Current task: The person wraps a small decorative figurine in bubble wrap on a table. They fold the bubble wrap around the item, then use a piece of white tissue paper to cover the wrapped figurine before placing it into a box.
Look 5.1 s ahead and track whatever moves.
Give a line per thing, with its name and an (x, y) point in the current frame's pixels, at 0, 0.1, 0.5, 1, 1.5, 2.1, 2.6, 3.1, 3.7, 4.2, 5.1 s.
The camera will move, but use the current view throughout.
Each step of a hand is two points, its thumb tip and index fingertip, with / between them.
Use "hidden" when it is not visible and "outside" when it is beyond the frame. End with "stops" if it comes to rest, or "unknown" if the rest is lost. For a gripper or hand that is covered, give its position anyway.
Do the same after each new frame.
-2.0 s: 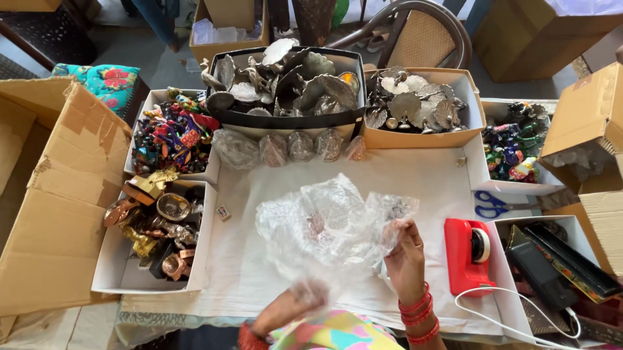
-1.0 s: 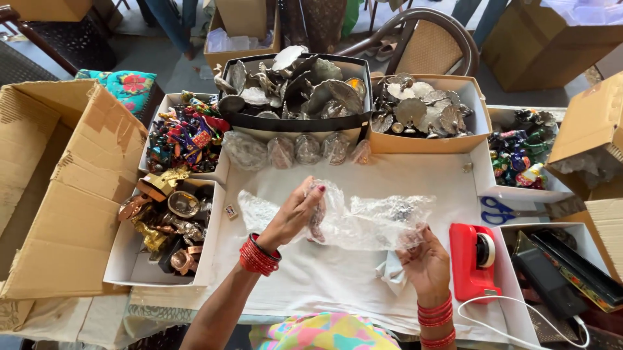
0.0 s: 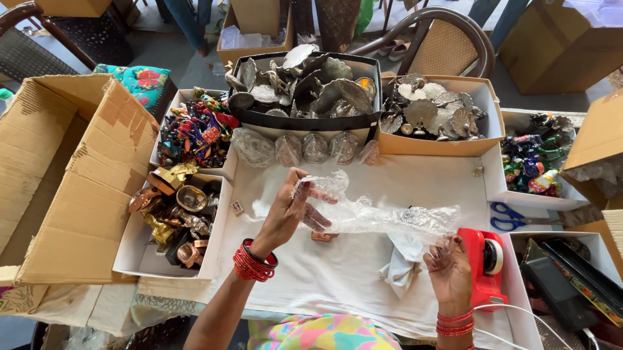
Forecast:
clear bubble wrap sheet: (365, 214) (366, 212) (349, 216) (300, 215) (302, 222) (308, 228) (307, 233) (306, 231) (305, 225) (308, 210) (301, 229)
left hand: (305, 180)/(310, 185) (305, 179)/(309, 185) (325, 195)/(316, 195) (353, 222)/(346, 217) (355, 216)/(352, 221) (359, 217)/(357, 223) (357, 222)/(368, 215) (369, 234)/(368, 231) (371, 234)/(359, 211) (371, 233)/(369, 231) (374, 245)/(379, 234)
right hand: (455, 242)/(454, 239) (455, 243)/(453, 239) (441, 243)/(441, 237) (387, 241)/(382, 216) (385, 235)/(385, 240) (399, 232)/(384, 243) (391, 226)/(400, 255) (408, 232)/(392, 252) (390, 242)/(386, 243) (393, 242)/(392, 247) (394, 239)/(389, 241)

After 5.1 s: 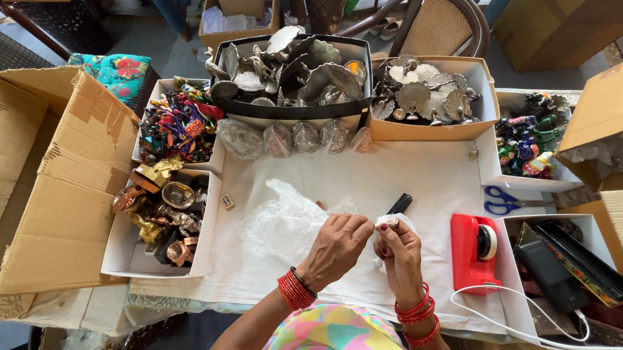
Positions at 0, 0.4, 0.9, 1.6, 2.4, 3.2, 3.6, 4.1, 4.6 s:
clear bubble wrap sheet: (290, 222) (291, 216) (286, 224) (296, 253) (286, 249) (286, 246) (289, 229) (286, 230) (280, 227)
left hand: (365, 235)/(369, 225) (363, 227)/(369, 222) (368, 228)/(368, 221) (366, 227)/(369, 231) (367, 226)/(368, 229) (360, 221)/(360, 225) (347, 219)/(346, 217) (360, 232)/(358, 228) (354, 220)/(350, 216)
right hand: (385, 228)/(380, 230) (385, 225)/(383, 231) (385, 226)/(381, 227) (383, 230)/(379, 234) (382, 233)/(382, 237) (366, 240)/(368, 242) (376, 241)/(375, 243) (371, 235)/(369, 234) (370, 227)/(366, 229)

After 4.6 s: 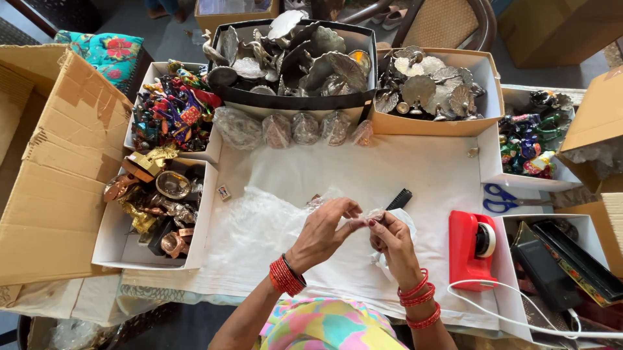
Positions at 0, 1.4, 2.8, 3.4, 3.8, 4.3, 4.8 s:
clear bubble wrap sheet: (280, 222) (337, 191) (291, 192) (283, 215) (312, 188) (337, 215) (332, 184)
left hand: (358, 217)/(353, 212) (330, 195)/(329, 189) (349, 253)/(343, 254) (350, 263)/(345, 265) (349, 248)/(368, 247) (336, 187)/(319, 173) (313, 158)/(315, 161)
right hand: (372, 223)/(368, 224) (418, 204)/(408, 207) (386, 180)/(370, 183) (339, 233)/(336, 222) (377, 205)/(374, 205) (398, 219)/(388, 207) (420, 204)/(416, 206)

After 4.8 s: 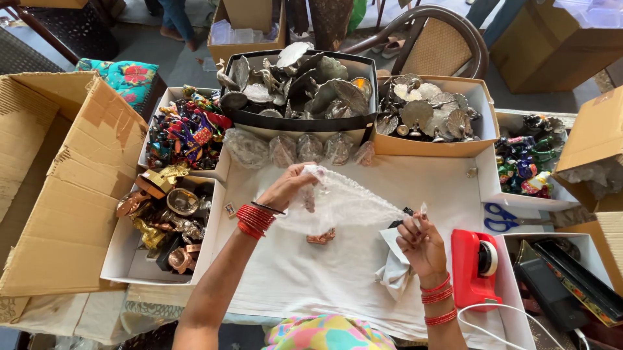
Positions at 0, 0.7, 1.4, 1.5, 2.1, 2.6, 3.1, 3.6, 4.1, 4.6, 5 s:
clear bubble wrap sheet: (336, 202) (327, 211) (356, 205) (356, 202) (323, 198) (312, 216) (334, 211) (312, 220) (303, 207) (308, 194) (297, 199)
left hand: (317, 177)/(319, 180) (360, 203)/(361, 196) (294, 199)/(336, 221) (300, 207)/(339, 222) (361, 253)/(366, 223) (365, 258)/(370, 222) (331, 241)/(330, 228) (367, 248)/(364, 221) (356, 246)/(357, 227) (342, 237)/(354, 224) (355, 238)/(363, 220)
right hand: (420, 222)/(417, 224) (366, 229)/(400, 194) (420, 209)/(416, 208) (420, 213)/(417, 212) (397, 229)/(405, 217) (371, 241)/(368, 224) (380, 240)/(377, 235) (374, 244)/(366, 247) (376, 233)/(363, 230) (372, 237)/(375, 223) (375, 231)/(375, 227)

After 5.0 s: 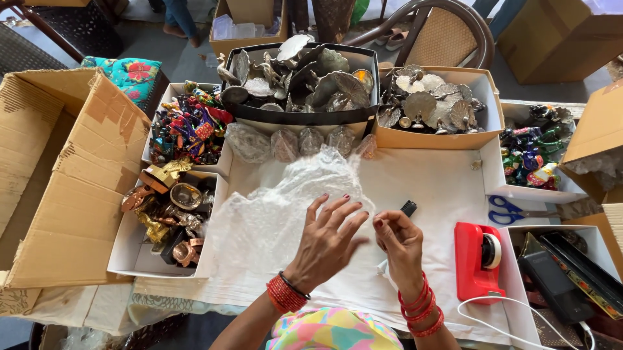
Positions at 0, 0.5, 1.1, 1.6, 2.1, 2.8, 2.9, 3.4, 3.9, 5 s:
clear bubble wrap sheet: (297, 194) (313, 192) (331, 196) (326, 192) (325, 197) (321, 199) (323, 199) (329, 194) (340, 221) (275, 224)
left hand: (356, 233)/(363, 215) (360, 219)/(363, 210) (357, 211)/(360, 208) (352, 210)/(352, 214) (349, 198)/(346, 202) (361, 201)/(346, 203) (366, 204)/(347, 201) (369, 214)/(364, 208) (349, 229)/(344, 226) (314, 226)/(308, 224)
right hand: (376, 225)/(376, 221) (378, 213)/(372, 212) (382, 203)/(376, 204) (388, 192)/(384, 194) (388, 199)/(377, 199) (370, 216)/(380, 204) (378, 210)/(379, 206) (383, 205)/(382, 206) (408, 170)/(413, 170) (447, 310)/(445, 310)

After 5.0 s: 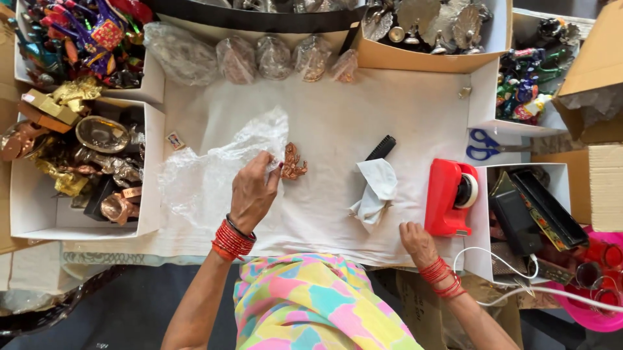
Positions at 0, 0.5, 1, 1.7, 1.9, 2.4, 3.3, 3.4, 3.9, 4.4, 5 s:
clear bubble wrap sheet: (226, 165) (242, 161) (244, 163) (244, 131) (231, 129) (272, 96) (260, 59) (255, 53) (250, 91) (236, 130) (269, 152)
small copper figurine: (292, 163) (292, 163) (292, 163) (292, 163) (292, 163) (292, 163) (292, 163) (292, 163) (292, 163) (308, 146) (284, 156)
left hand: (277, 165)/(270, 163) (283, 164)/(277, 160) (285, 168)/(280, 162) (272, 154)/(265, 154) (271, 154)/(264, 154) (279, 121)/(283, 104) (261, 92)/(267, 76) (259, 92)/(263, 76) (229, 104)/(253, 105) (220, 125)/(242, 110) (262, 142)/(274, 119)
right hand: (411, 230)/(409, 230) (401, 234)/(399, 228) (391, 252)/(396, 224) (390, 218)/(384, 215) (369, 175)/(361, 204) (297, 163)/(292, 128) (314, 126)/(316, 119) (317, 121)/(311, 115) (299, 147)/(284, 139) (311, 159)/(299, 145) (301, 186)/(306, 158)

